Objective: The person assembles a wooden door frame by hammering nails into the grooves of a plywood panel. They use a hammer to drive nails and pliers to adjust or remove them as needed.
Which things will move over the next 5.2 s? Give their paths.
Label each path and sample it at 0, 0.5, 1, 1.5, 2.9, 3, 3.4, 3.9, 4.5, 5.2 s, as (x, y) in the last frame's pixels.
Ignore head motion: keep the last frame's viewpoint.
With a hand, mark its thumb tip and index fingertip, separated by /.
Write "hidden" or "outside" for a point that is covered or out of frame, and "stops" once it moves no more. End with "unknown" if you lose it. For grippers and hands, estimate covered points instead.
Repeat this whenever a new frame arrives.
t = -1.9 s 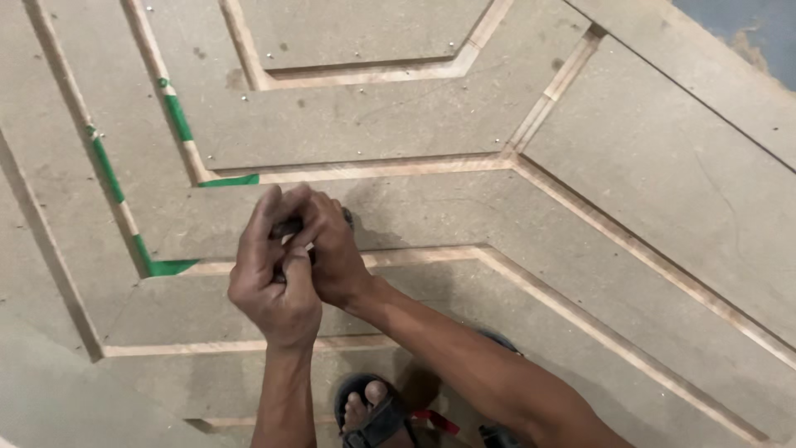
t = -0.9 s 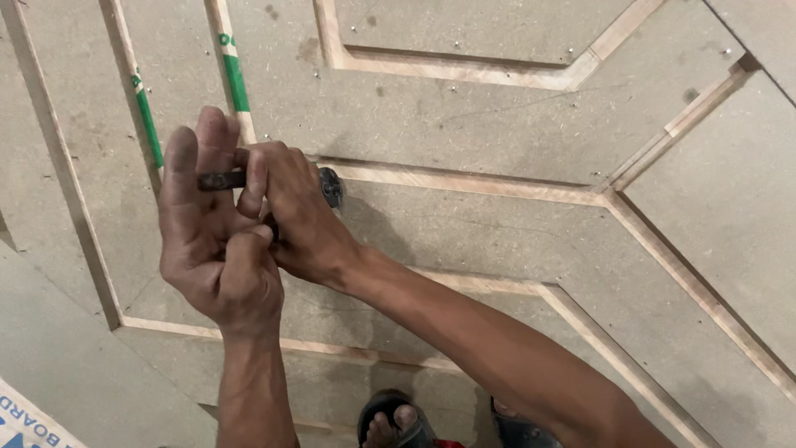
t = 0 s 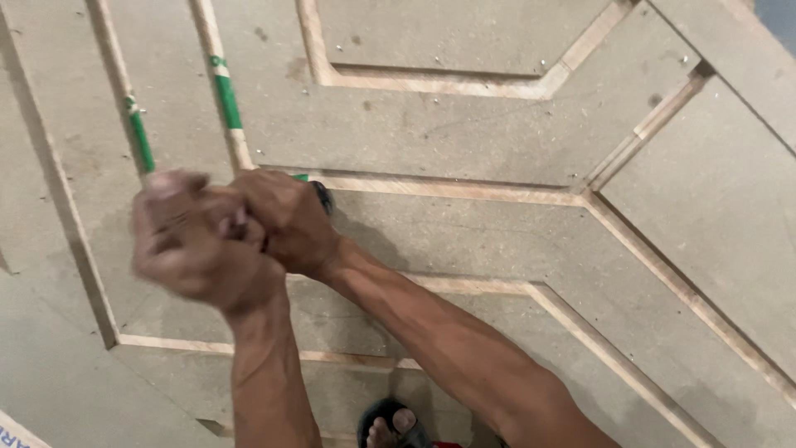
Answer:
black metal pincers: (274, 209) (469, 158) (511, 248) (531, 293) (492, 336) stops
left hand: (153, 169)/(190, 172) (278, 230)/(277, 205) (416, 303)/(426, 258) (393, 343)/(381, 314) outside outside outside (301, 430)/(283, 426) (284, 445)/(268, 433) outside
right hand: (213, 215)/(224, 212) (482, 125)/(505, 77) (536, 226)/(548, 111) (508, 265)/(500, 241) (468, 341)/(441, 292) (470, 340)/(438, 287) (471, 350)/(429, 304) (471, 351)/(432, 295) (474, 356)/(433, 300) (465, 372)/(435, 326)

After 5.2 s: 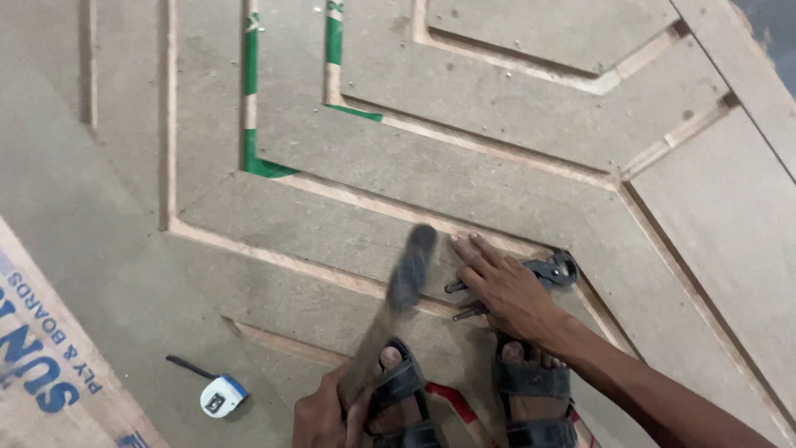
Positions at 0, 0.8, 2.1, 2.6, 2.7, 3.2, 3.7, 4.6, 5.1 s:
wooden-handled ball-peen hammer: (376, 342) (390, 328) (342, 348) (321, 291) (304, 306) (338, 281) (350, 263) (377, 195) (353, 180)
left hand: (361, 382)/(351, 361) (370, 372)/(356, 356) (335, 403)/(328, 397) (320, 348)/(323, 359) (320, 358)/(328, 355) (344, 316)/(343, 314) (350, 307)/(344, 321) (369, 242)/(362, 260) (350, 247)/(346, 259)
right hand: (484, 321)/(464, 276) (494, 316)/(472, 291) (497, 320)/(471, 287) (476, 308)/(450, 279) (478, 306)/(450, 277) (489, 306)/(448, 271) (494, 308)/(454, 277) (490, 311)/(452, 274) (497, 319)/(456, 282)

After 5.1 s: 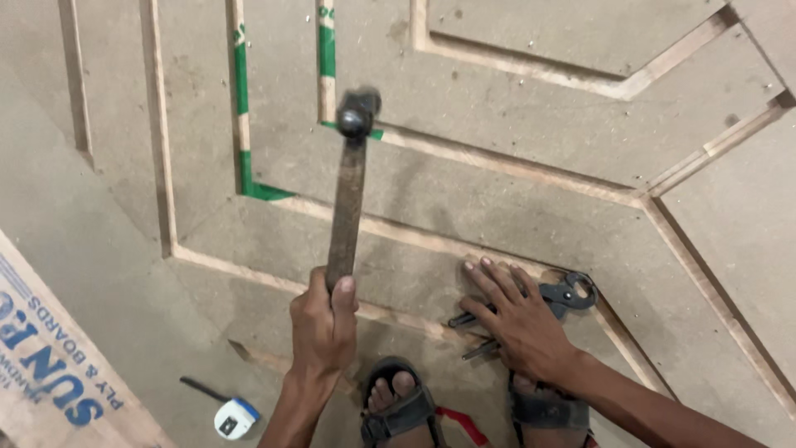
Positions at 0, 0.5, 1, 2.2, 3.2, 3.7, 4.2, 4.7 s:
wooden-handled ball-peen hammer: (345, 218) (396, 287) (412, 294) (425, 323) (458, 237) (436, 239) (416, 273) (565, 292)
left hand: (347, 282)/(346, 287) (386, 317)/(375, 322) (396, 337)/(391, 344) (407, 370)/(400, 355) (436, 285)/(422, 292) (421, 286)/(401, 298) (415, 316)/(400, 315) (553, 319)/(531, 295)
right hand: (509, 342)/(464, 303) (494, 351)/(470, 320) (505, 358)/(474, 325) (514, 285)/(511, 273) (522, 276)/(520, 268) (521, 275)/(520, 269) (649, 248)/(655, 227) (666, 256)/(679, 238)

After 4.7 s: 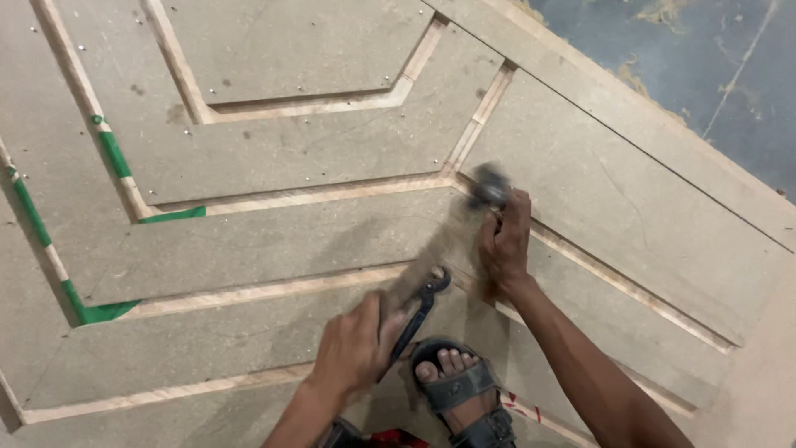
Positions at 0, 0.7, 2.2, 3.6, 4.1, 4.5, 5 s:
wooden-handled ball-peen hammer: (408, 284) (390, 275) (357, 296) (439, 222) (443, 222) (453, 267) (468, 280)
left hand: (403, 312)/(386, 298) (374, 334)/(357, 318) (341, 346)/(327, 344) (424, 234)/(413, 212) (431, 228)/(412, 208) (427, 292)/(419, 274) (465, 290)/(459, 268)
right hand: (490, 216)/(492, 198) (476, 227)/(459, 206) (481, 305)/(490, 269) (560, 331)/(581, 309) (559, 331)/(581, 309) (548, 304)/(584, 275) (542, 304)/(581, 277)

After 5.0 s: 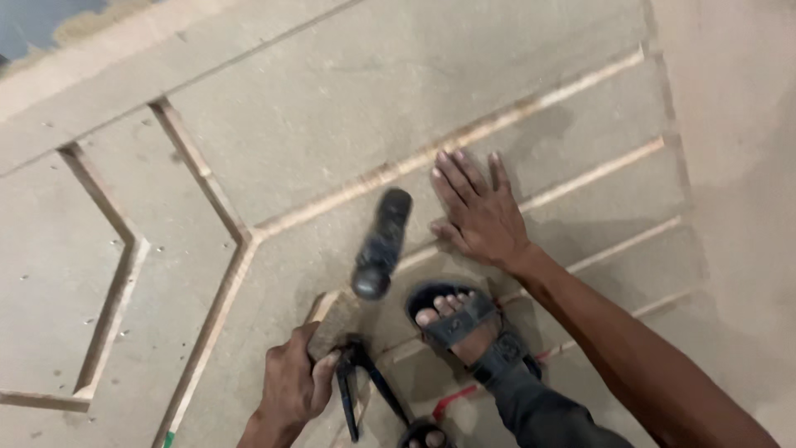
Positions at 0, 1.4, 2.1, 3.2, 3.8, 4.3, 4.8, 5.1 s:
wooden-handled ball-peen hammer: (338, 317) (365, 362) (358, 321) (280, 339) (282, 345) (282, 351) (279, 409) outside
left hand: (337, 337)/(326, 313) (356, 396)/(346, 371) (353, 369)/(336, 344) (281, 375)/(269, 369) (292, 374)/(273, 369) (293, 373)/(273, 364) (303, 422)/(277, 422) outside
right hand: (436, 228)/(438, 174) (458, 207)/(437, 183) (463, 208)/(436, 180) (549, 161)/(594, 114) (625, 146)/(677, 127) (630, 142)/(657, 129) (316, 288)/(275, 275) (266, 378)/(215, 380)

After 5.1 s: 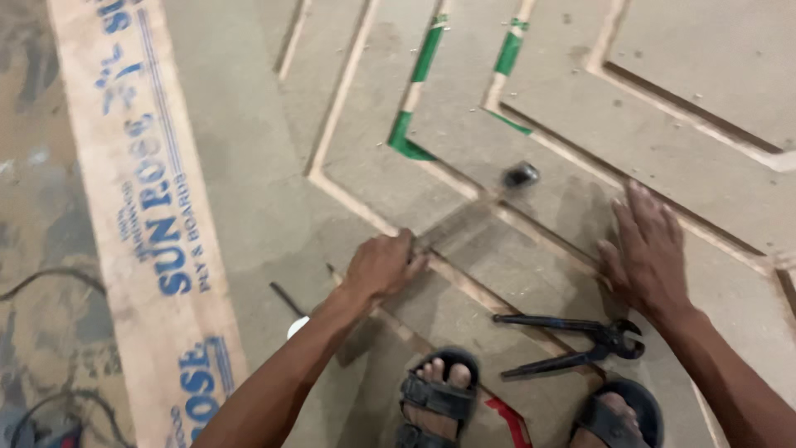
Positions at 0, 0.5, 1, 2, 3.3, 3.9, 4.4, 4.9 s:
wooden-handled ball-peen hammer: (435, 234) (298, 234) (268, 239) (373, 295) (380, 279) stops
left hand: (427, 254)/(407, 242) (314, 247)/(312, 259) (294, 254)/(291, 262) (376, 327)/(364, 319) (499, 270)/(489, 252) (496, 265)/(489, 257) (499, 273)/(493, 262) (504, 281)/(496, 261)
right hand: (602, 245)/(620, 199) (574, 245)/(591, 194) (514, 264)/(514, 218) (440, 246)/(438, 212) (514, 260)/(512, 264) (504, 255)/(502, 255) (505, 267)/(509, 271) (502, 270)/(513, 271)

